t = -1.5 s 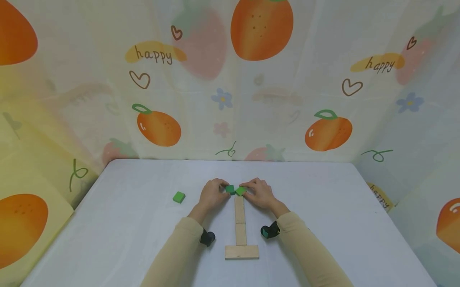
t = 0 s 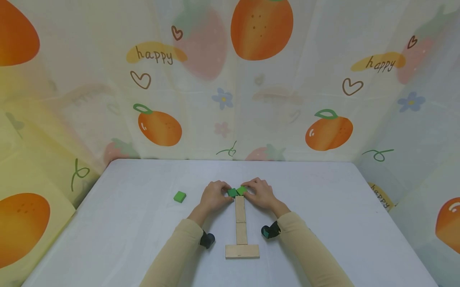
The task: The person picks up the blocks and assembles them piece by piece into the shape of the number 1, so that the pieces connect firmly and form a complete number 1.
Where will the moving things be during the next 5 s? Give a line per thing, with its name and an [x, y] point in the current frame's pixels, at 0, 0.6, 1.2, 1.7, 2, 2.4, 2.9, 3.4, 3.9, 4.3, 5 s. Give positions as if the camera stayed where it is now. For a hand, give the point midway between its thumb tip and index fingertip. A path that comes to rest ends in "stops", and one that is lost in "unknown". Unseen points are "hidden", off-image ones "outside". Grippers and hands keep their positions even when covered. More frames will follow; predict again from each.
left hand: [228, 193] [228, 193] [227, 194] [220, 191] [210, 190] [193, 191] [181, 192] [177, 195] [176, 197] [176, 196] [177, 193]

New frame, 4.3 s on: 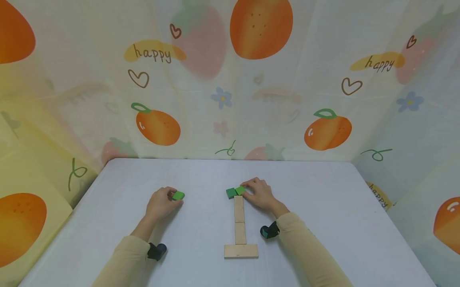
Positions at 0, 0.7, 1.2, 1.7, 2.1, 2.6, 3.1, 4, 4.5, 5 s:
light green block: [178, 196] [179, 193] [188, 192] [201, 193] [210, 195] [219, 197] [223, 197] stops
left hand: [175, 196] [176, 193] [184, 192] [197, 193] [206, 195] [216, 197] [219, 198] stops

